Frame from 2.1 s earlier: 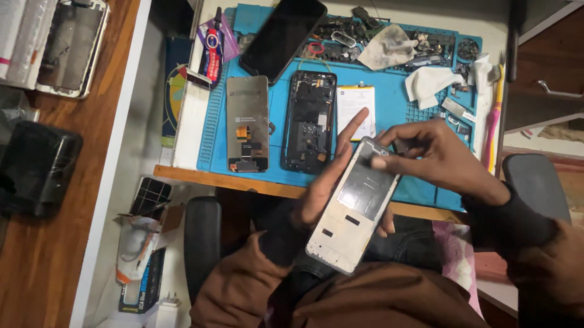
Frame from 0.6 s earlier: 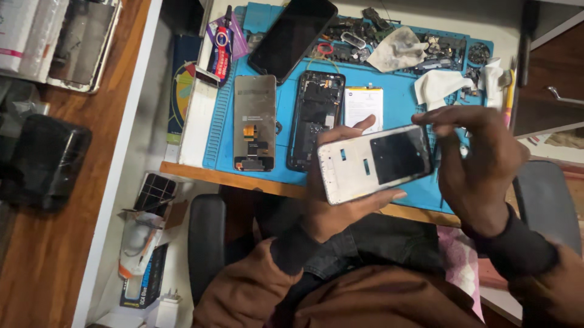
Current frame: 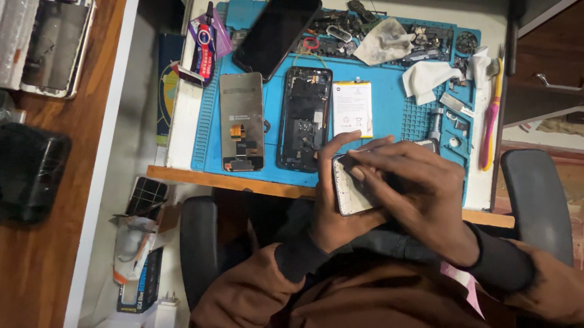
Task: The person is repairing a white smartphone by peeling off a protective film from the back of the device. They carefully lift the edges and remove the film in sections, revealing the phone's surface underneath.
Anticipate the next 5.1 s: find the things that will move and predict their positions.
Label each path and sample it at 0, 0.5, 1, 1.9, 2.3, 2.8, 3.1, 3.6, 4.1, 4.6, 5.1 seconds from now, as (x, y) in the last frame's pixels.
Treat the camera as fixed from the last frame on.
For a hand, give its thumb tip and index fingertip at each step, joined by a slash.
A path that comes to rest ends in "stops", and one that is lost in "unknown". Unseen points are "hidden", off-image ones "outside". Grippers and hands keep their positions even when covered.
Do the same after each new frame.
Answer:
left hand: (401, 212)/(355, 141) (399, 211)/(358, 140) (398, 202)/(365, 152) (395, 200)/(339, 119) (400, 199)/(369, 139) (395, 199)/(360, 139) (395, 201)/(361, 146) (392, 199)/(359, 151) (391, 196)/(361, 146) (392, 195)/(359, 147) (394, 202)/(362, 147)
right hand: (364, 172)/(361, 152) (360, 170)/(359, 152) (358, 172)/(364, 155) (360, 164)/(362, 147) (360, 160)/(364, 144) (357, 164)/(357, 146) (357, 164)/(359, 147) (353, 175)/(351, 159) (354, 168)/(358, 151) (353, 167)/(356, 152) (357, 180)/(352, 165)

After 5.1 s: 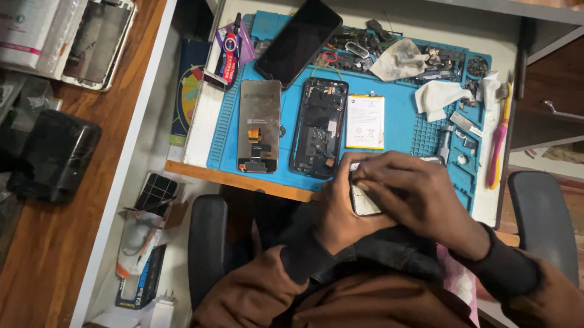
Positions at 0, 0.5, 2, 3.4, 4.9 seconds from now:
white smartphone frame: (398, 186) (397, 185) (390, 177) (391, 180) (396, 185)
left hand: (400, 214)/(371, 159) (397, 207)/(370, 160) (403, 205)/(372, 152) (404, 214)/(363, 149) (395, 214)/(370, 158)
right hand: (365, 190)/(361, 175) (359, 182)/(361, 170) (393, 165)/(384, 159) (374, 173)/(367, 159) (357, 186)/(357, 168)

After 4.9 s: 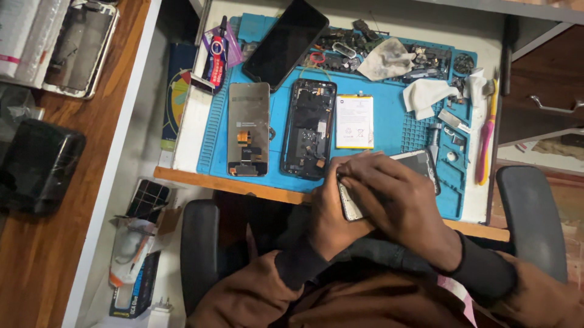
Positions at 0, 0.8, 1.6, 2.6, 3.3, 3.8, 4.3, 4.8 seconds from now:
left hand: (388, 212)/(362, 157) (387, 216)/(364, 157) (380, 219)/(363, 161) stops
right hand: (349, 186)/(348, 168) (354, 195)/(345, 181) (347, 200)/(342, 188) (349, 209)/(339, 196) (352, 210)/(341, 198) (351, 198)/(341, 187) (348, 197)/(344, 182) (348, 196)/(344, 179)

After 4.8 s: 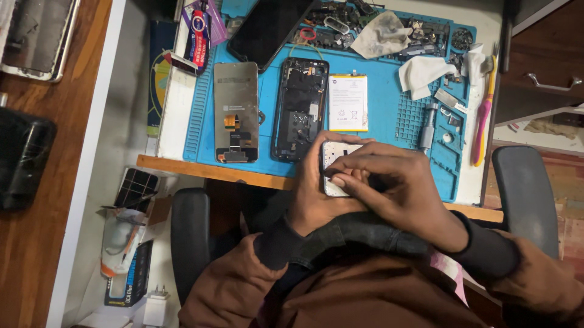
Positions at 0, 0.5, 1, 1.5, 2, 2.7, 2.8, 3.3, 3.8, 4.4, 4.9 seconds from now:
white smartphone frame: (373, 171) (373, 172) (376, 174) (374, 173) (375, 174) (374, 174) (374, 174) (374, 174) (373, 176) (373, 186) (355, 190)
left hand: (371, 202)/(354, 143) (373, 202)/(354, 143) (371, 213)/(354, 147) (373, 202)/(351, 147) (375, 203)/(352, 145) (373, 201)/(351, 146) (374, 202)/(353, 146) (374, 203)/(352, 144) (372, 204)/(351, 149) (379, 224)/(366, 160) (327, 159)/(337, 112)
right hand: (342, 181)/(338, 163) (342, 180)/(338, 163) (343, 202)/(335, 192) (342, 197)/(335, 184) (344, 189)/(336, 172) (341, 184)/(338, 167) (341, 183)/(339, 166) (340, 182)/(339, 167) (343, 196)/(334, 182) (364, 208)/(340, 202) (365, 166)/(360, 144)

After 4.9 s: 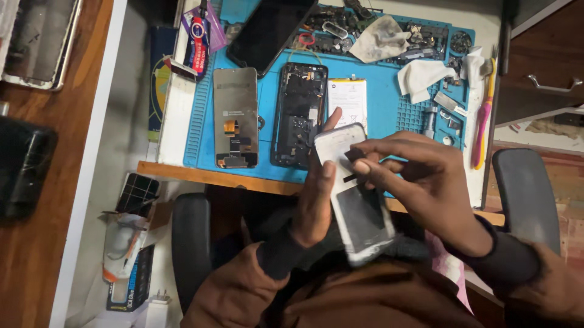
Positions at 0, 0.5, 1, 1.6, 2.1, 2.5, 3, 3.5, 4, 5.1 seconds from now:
white smartphone frame: (355, 194) (360, 208) (360, 208) (360, 208) (361, 210) (362, 208) (359, 207) (363, 207) (361, 207) (360, 211)
left hand: (327, 164)/(336, 116) (320, 166)/(359, 130) (327, 167)/(364, 134) (327, 166)/(368, 149) (334, 163)/(362, 139) (335, 165)/(364, 140) (330, 157)/(374, 144) (338, 165)/(371, 140) (336, 155)/(376, 151) (334, 161)/(384, 170)
right hand: (365, 170)/(359, 148) (358, 160)/(356, 136) (356, 158)/(357, 139) (353, 157)/(354, 139) (351, 159)/(350, 145) (352, 153)/(354, 137) (351, 165)/(345, 149) (359, 152)/(361, 136) (353, 159)/(354, 141) (361, 159)/(361, 140)

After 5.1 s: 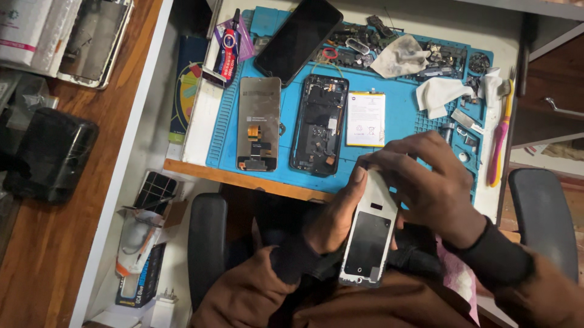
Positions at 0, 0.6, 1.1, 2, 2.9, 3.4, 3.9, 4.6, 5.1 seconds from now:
white smartphone frame: (372, 221) (370, 219) (361, 206) (358, 202) (358, 202) (357, 202) (359, 202) (365, 208) (367, 209)
left hand: (349, 170)/(397, 183) (359, 170)/(394, 161) (336, 149)/(386, 161) (327, 148)/(372, 132) (328, 149)/(373, 133) (327, 151)/(373, 133) (330, 152)/(374, 134) (337, 160)/(376, 137) (340, 162)/(380, 141)
right hand: (376, 169)/(377, 151) (412, 134)/(410, 135) (466, 93)/(453, 109) (421, 117)/(410, 116) (402, 131)/(396, 119) (404, 131)/(396, 122) (404, 131)/(401, 116) (374, 159)/(375, 142) (370, 162)/(371, 145)

